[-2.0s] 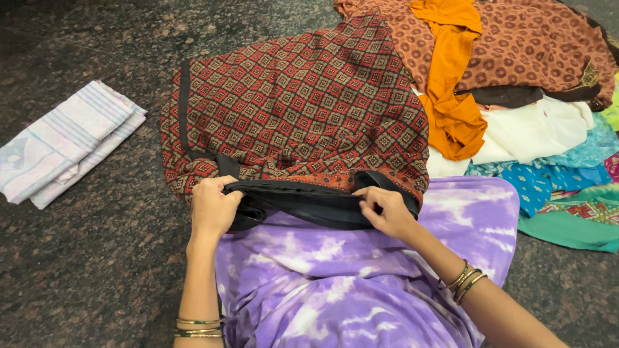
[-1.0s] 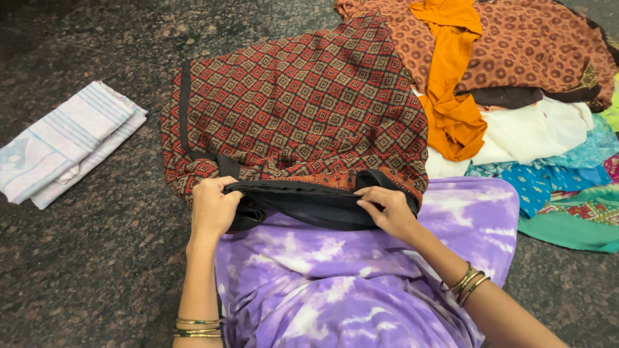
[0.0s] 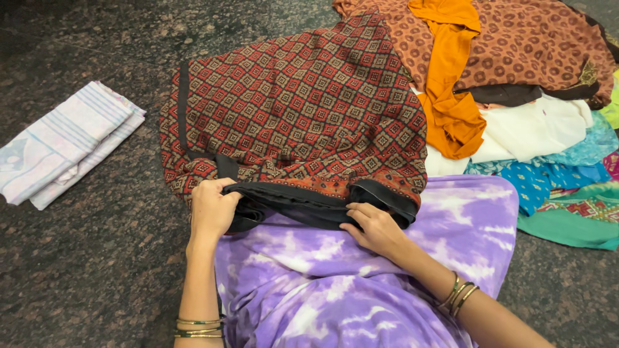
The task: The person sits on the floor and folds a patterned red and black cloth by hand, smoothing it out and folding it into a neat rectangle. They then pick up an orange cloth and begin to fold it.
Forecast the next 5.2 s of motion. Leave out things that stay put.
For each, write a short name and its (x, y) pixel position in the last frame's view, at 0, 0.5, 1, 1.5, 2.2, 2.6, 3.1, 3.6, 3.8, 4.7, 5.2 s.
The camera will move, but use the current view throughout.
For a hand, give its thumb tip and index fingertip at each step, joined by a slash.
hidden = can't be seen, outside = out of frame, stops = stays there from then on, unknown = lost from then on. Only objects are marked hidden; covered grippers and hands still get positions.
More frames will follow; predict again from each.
red and black patterned cloth: (295, 123) (292, 124) (294, 121) (280, 120) (273, 133) (276, 137) (281, 132) (291, 131) stops
left hand: (238, 192)/(239, 186) (234, 191)/(237, 187) (231, 192)/(233, 186) (187, 182)/(190, 172) (314, 218)/(311, 214) (329, 244)/(325, 229) (315, 190)/(313, 181) (355, 217)/(353, 211) (352, 214)/(352, 208) stops
right hand: (343, 228)/(349, 214) (341, 238)/(350, 226) (352, 216)/(353, 211) (356, 179)/(352, 169) (333, 222)/(334, 218) (340, 231)/(336, 224) (378, 195)/(371, 178) (409, 230)/(413, 201) (407, 222)/(413, 198) (383, 216)/(385, 205) (393, 205)/(389, 206)

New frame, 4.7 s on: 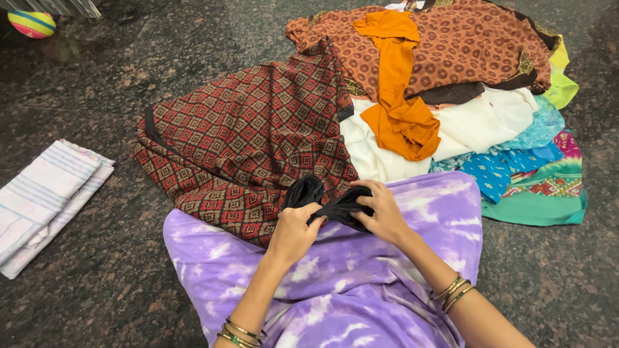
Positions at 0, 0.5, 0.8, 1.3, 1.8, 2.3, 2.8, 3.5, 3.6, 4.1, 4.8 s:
left hand: (323, 216)/(323, 212) (321, 216)/(321, 213) (329, 225)/(329, 218) (334, 215)/(331, 213) (341, 217)/(337, 214) (340, 215)/(337, 211) (339, 216)/(337, 212) (340, 220)/(337, 214) (341, 222)/(339, 215) (331, 215)/(329, 210) (314, 194)/(312, 190)
right hand: (355, 215)/(355, 204) (362, 203)/(359, 204) (380, 196)/(383, 183) (405, 194)/(399, 192) (398, 203)/(396, 198) (415, 208)/(415, 202) (423, 204)/(425, 196) (402, 218)/(398, 205) (407, 216)/(403, 205) (421, 203)/(422, 198) (411, 199)/(398, 194)

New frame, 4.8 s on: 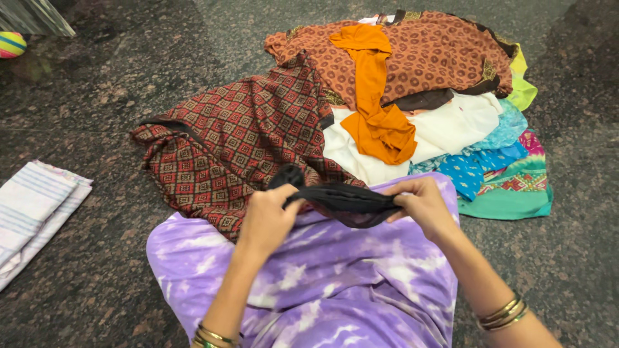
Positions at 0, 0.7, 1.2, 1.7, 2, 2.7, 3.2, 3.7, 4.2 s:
red and black patterned cloth: (251, 150) (245, 150) (252, 131) outside outside outside (282, 158) (303, 195) (290, 165)
left hand: (302, 200)/(300, 197) (283, 179)/(270, 191) (150, 157)/(137, 137) outside unknown
right hand: (397, 201)/(384, 197) (362, 169)/(364, 163) outside outside outside unknown

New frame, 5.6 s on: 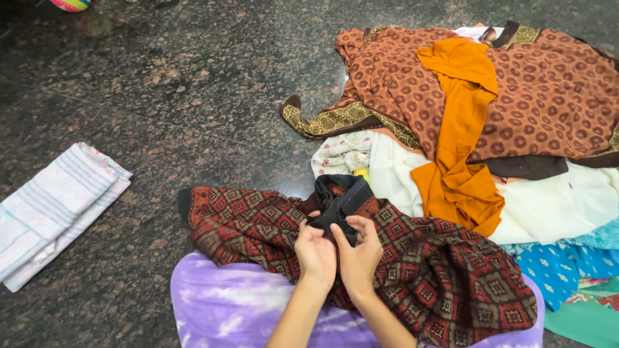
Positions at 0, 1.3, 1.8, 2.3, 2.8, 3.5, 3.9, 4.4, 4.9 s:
red and black patterned cloth: (377, 251) (332, 238) (327, 242) (333, 249) outside (327, 321) outside outside outside
left hand: (312, 224)/(316, 215) (285, 239)/(285, 224) (219, 258)/(222, 251) (199, 257)/(205, 246) (168, 326)/(177, 318) outside outside outside outside
right hand: (334, 227)/(347, 220) (332, 185)/(333, 168) (359, 199)/(352, 186) (398, 188)/(387, 168) (458, 245)/(460, 240) outside outside/(454, 343) (479, 345)/(480, 333) outside/(475, 346)

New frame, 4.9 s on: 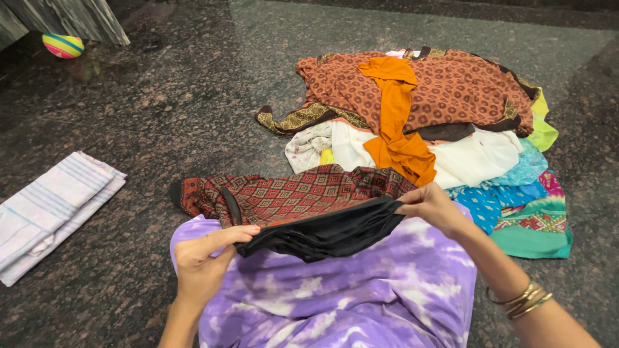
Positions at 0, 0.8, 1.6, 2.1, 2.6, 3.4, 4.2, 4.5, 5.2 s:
red and black patterned cloth: (300, 208) (303, 224) (256, 26) outside outside outside outside outside outside
left hand: (235, 241)/(245, 234) (212, 244)/(220, 233) outside unknown
right hand: (401, 211)/(396, 206) (394, 178)/(382, 168) outside unknown

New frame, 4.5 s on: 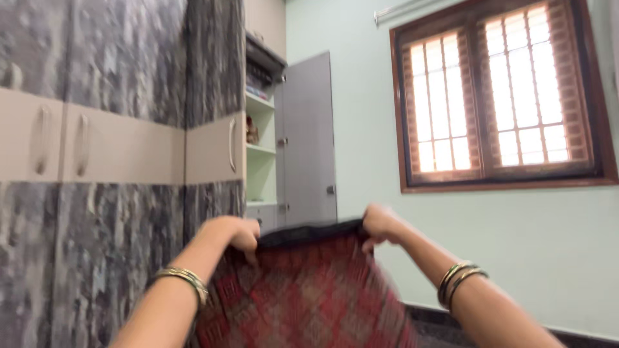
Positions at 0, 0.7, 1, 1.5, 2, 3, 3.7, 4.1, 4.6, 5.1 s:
red and black patterned cloth: (305, 295) (321, 247) outside outside outside outside outside outside outside outside
left hand: (250, 243)/(253, 235) (255, 201)/(265, 190) outside outside outside outside outside outside outside outside
right hand: (373, 214)/(373, 213) (404, 205)/(392, 191) outside outside unknown

